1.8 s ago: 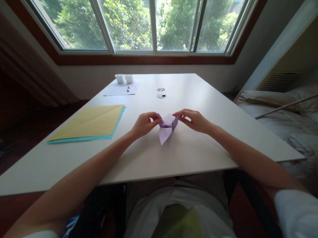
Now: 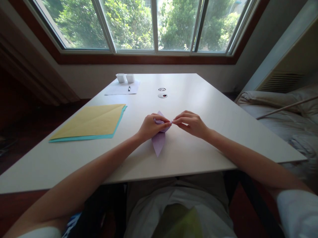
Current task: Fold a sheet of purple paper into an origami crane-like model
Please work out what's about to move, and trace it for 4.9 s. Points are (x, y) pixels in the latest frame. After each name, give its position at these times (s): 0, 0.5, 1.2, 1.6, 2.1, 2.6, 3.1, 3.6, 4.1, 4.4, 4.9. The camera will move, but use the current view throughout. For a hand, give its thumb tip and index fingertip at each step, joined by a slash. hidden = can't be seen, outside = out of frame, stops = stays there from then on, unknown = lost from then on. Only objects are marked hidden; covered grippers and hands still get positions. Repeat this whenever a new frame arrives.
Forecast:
right hand: (177, 124)/(173, 125) (176, 124)/(175, 122) (175, 123)/(176, 120) (176, 122)/(175, 121) (176, 124)/(174, 119) (176, 125)/(173, 126) (174, 127)/(174, 126) (174, 122)/(173, 122) stops

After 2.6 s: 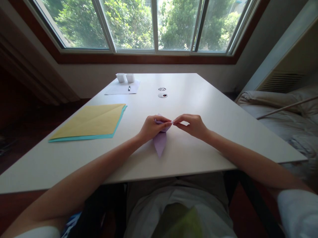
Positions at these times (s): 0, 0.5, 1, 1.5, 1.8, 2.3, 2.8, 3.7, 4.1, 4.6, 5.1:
purple origami crane: (162, 132) (162, 133) (162, 133) (162, 134) (163, 134) (163, 133) (172, 138) (171, 121) (175, 123) (172, 125) (173, 121)
left hand: (173, 124)/(171, 122) (173, 124)/(171, 122) (171, 123)/(170, 123) (173, 124)/(170, 124) (173, 124)/(170, 124) (172, 121)/(170, 122) (166, 120)/(166, 118) (165, 123)/(164, 121) (168, 121)/(163, 122) (167, 120)/(165, 120) (167, 121)/(165, 120)
right hand: (176, 124)/(174, 125) (174, 127)/(174, 126) (175, 121)/(173, 122) (173, 126)/(174, 124) (172, 125)/(174, 125) (173, 123)/(174, 123) (178, 124)/(177, 124) (186, 109)/(188, 108) (185, 112)/(187, 103) (183, 112)/(181, 110) (179, 118)/(179, 118)

